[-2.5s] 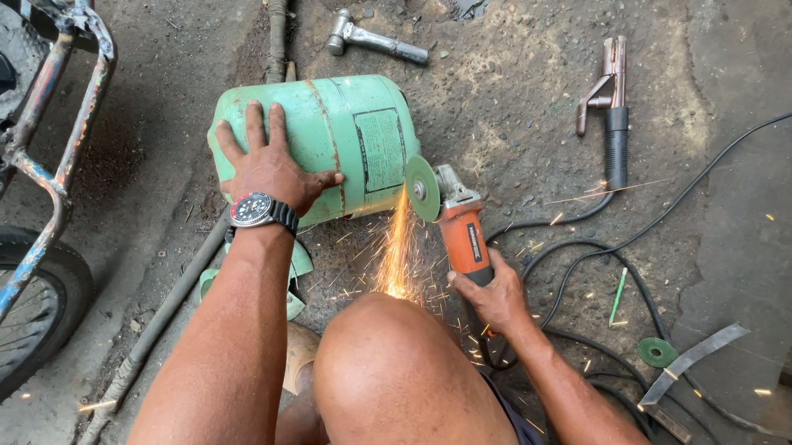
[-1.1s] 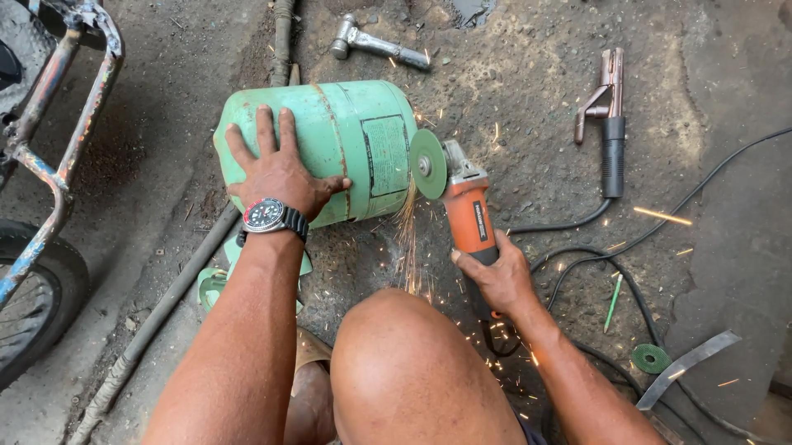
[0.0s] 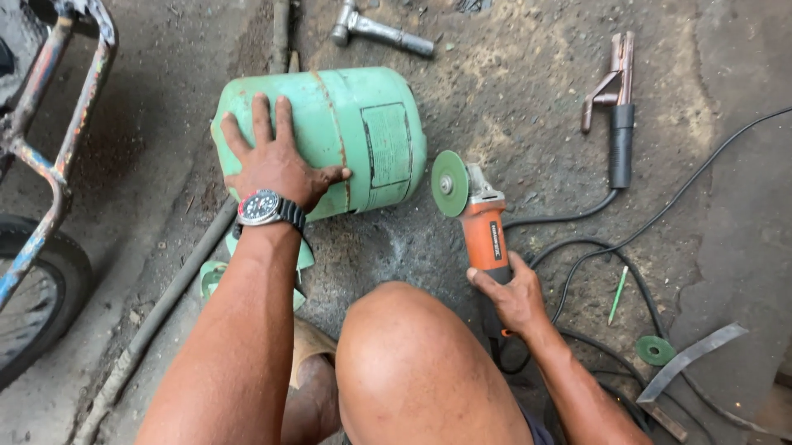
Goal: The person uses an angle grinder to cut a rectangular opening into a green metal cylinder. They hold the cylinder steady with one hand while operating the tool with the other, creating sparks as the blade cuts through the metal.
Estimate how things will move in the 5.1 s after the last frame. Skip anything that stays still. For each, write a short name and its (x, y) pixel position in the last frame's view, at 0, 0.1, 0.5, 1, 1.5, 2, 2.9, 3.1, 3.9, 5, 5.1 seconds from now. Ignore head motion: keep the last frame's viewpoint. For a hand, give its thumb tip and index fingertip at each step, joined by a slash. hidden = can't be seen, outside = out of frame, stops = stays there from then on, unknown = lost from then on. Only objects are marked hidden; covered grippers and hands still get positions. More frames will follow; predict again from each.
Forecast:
orange angle grinder: (484, 235) (479, 231) (472, 227) (471, 214) (493, 206) (773, 1) (473, 221) (470, 216) (470, 207) (477, 196) (476, 194)
left hand: (348, 172)/(283, 104) (349, 174)/(284, 106) (350, 177)/(285, 108) (351, 179)/(287, 109) (351, 178)/(290, 108) (348, 170)/(277, 91) (337, 167)/(279, 95) (339, 171)/(280, 97) (340, 177)/(284, 102) (352, 187)/(293, 117) (352, 188)/(293, 118)
right hand: (467, 275)/(487, 269) (464, 271)/(483, 263) (457, 269)/(476, 255) (457, 255)/(478, 243) (475, 249)/(501, 241) outside (458, 260)/(479, 253) (457, 256)/(478, 251) (459, 244)/(478, 238) (461, 234)/(484, 227) (467, 228)/(489, 219)

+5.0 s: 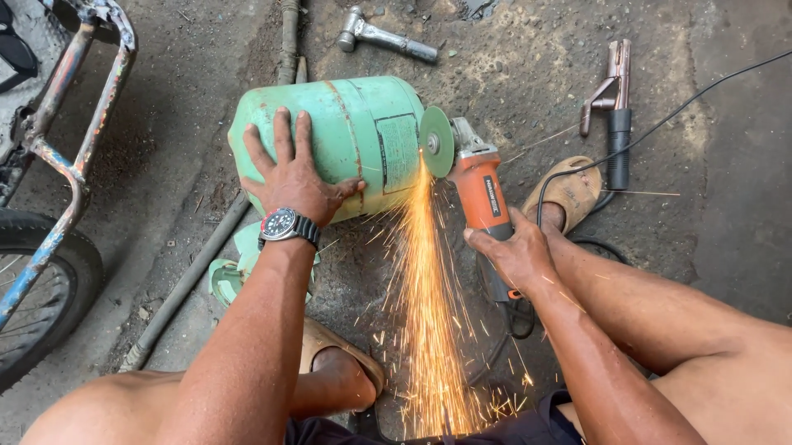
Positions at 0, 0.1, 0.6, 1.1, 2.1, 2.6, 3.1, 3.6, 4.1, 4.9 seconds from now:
green metal cylinder: (330, 151) (331, 154) (331, 151) (330, 151) (346, 177) stops
orange angle grinder: (480, 194) (479, 191) (481, 188) (483, 185) (509, 223) (510, 245) (506, 242) (505, 232) (505, 222) (502, 225)
left hand: (360, 184)/(305, 116) (360, 185)/(305, 117) (362, 186)/(305, 119) (362, 188)/(307, 119) (332, 178)/(260, 159) (337, 182)/(274, 149) (338, 191)/(273, 160) stops
right hand: (465, 230)/(487, 224) (470, 225)/(492, 217) (470, 227)/(490, 219) (460, 227)/(482, 221) (497, 263)/(519, 256) (495, 285)/(522, 270) (497, 282)/(516, 264) (499, 271)/(516, 253) (495, 260)/(512, 244) (488, 267)/(509, 248)

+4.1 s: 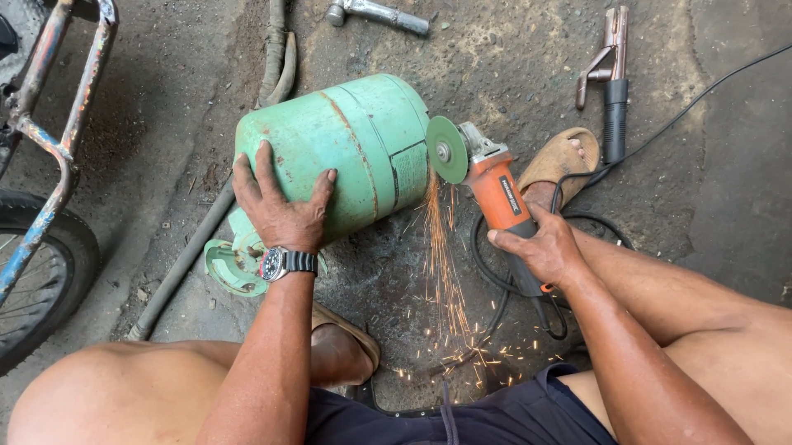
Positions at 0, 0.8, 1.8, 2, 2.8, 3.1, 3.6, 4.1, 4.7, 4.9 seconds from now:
green metal cylinder: (335, 157) (335, 155) (337, 162) (337, 165) (337, 166) (338, 165) (337, 167) (339, 166) (353, 182) (367, 188)
orange angle grinder: (497, 195) (494, 199) (498, 186) (497, 182) (501, 193) (502, 193) (500, 185) (500, 181) (508, 180) (521, 162)
left hand: (330, 172)/(264, 142) (327, 169)/(262, 141) (334, 186)/(269, 161) (335, 193)/(271, 168) (336, 196)/(273, 174) (338, 195)/(276, 173) (340, 202)/(276, 181) (341, 204)/(278, 182) (268, 160)/(246, 173) (313, 155)/(267, 146)
right hand: (488, 233)/(505, 218) (480, 241)/(502, 222) (481, 227)/(501, 211) (486, 226)/(506, 210) (486, 238)/(508, 221) (485, 237)/(507, 219) (492, 229)/(513, 210) (494, 225)/(516, 209) (494, 214)/(512, 202) (496, 191)/(511, 186)

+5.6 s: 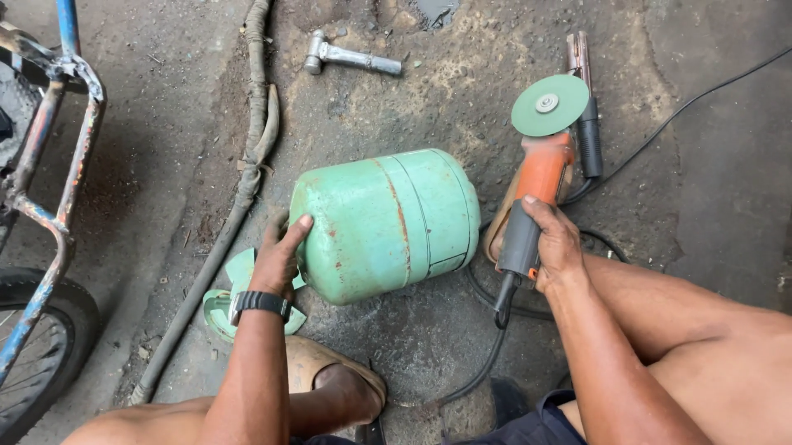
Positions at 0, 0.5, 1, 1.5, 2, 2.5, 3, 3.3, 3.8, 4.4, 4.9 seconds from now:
green metal cylinder: (385, 225) (384, 226) (384, 225) (321, 200) (320, 186) stops
orange angle grinder: (540, 177) (517, 141) (496, 136) (430, 133) (522, 188) (465, 248) (455, 248) (456, 242) (457, 231) (457, 233) (457, 238)
left hand: (314, 212)/(286, 212) (283, 212)/(300, 228) (286, 203)/(314, 211) (213, 199)/(207, 191) (299, 150)/(268, 132) (294, 143)/(264, 127) stops
right hand: (518, 199)/(518, 206) (503, 164)/(498, 176) (486, 159)/(481, 170) (421, 161)/(420, 165) (481, 220)/(501, 198) (450, 278)/(474, 268) (446, 277)/(462, 268) (446, 271)/(461, 261) (445, 260)/(459, 249) (446, 263)/(459, 248) (446, 269)/(461, 260)

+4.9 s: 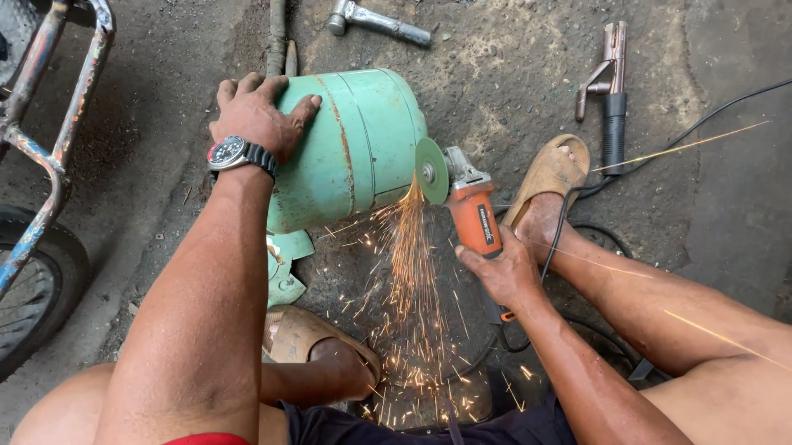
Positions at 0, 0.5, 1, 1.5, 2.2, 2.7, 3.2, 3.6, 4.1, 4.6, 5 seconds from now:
green metal cylinder: (334, 148) (335, 151) (333, 151) (334, 155) (332, 156) (336, 164) (336, 168) (338, 172) (338, 171) (339, 171) (341, 177)
orange angle grinder: (474, 220) (477, 210) (480, 204) (482, 209) (481, 212) (489, 211) (491, 200) (493, 198) (496, 206) stops
left hand: (319, 98)/(290, 83) (320, 102)/(290, 84) (323, 110)/(293, 93) (328, 117)/(296, 98) (327, 119)/(296, 100) (331, 133)/(302, 110) (335, 144)/(305, 120) (337, 150)/(309, 125) (335, 148)/(307, 126) (336, 157)/(309, 134) (340, 169)/(312, 145)
right hand: (461, 251)/(475, 243) (463, 239)/(476, 229) (466, 234)/(479, 227) (469, 240)/(483, 229) (469, 240)/(482, 235) (470, 241)/(496, 233) (475, 231)/(499, 224) (473, 231)/(504, 227) (477, 239)/(504, 234) (477, 241)/(502, 232) (482, 240)/(509, 233)

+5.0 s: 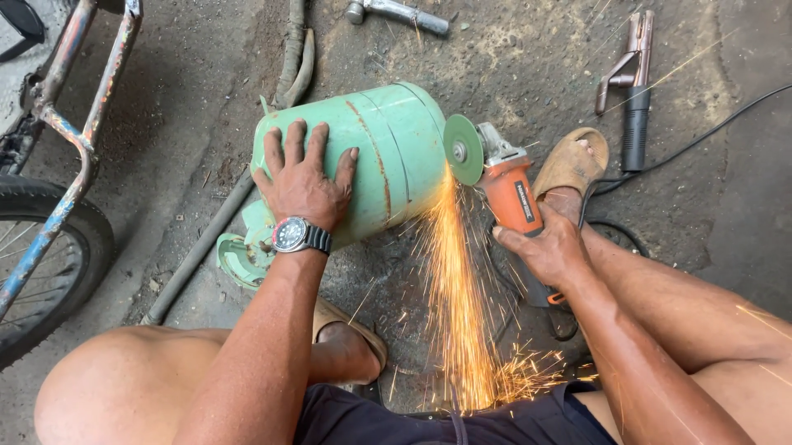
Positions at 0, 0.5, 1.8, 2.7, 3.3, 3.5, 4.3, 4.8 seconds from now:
green metal cylinder: (353, 163) (352, 170) (357, 178) (357, 182) (356, 189) stops
orange angle grinder: (511, 199) (514, 199) (517, 212) (521, 210) (518, 222) (522, 214) (520, 216) (517, 206)
left hand: (352, 154)/(325, 131) (353, 161)/(327, 137) (356, 181)/(331, 158) (360, 197)/(334, 174) (357, 204)/(334, 182) (359, 203)/(336, 182) (358, 209)/(336, 188) (357, 211)/(336, 189)
right hand: (492, 231)/(520, 225) (496, 231)/(525, 224) (501, 245)/(527, 236) (506, 251)/(532, 234) (508, 258)/(532, 242) (509, 251)/(534, 234) (509, 253)/(533, 237) (509, 242)/(535, 228)

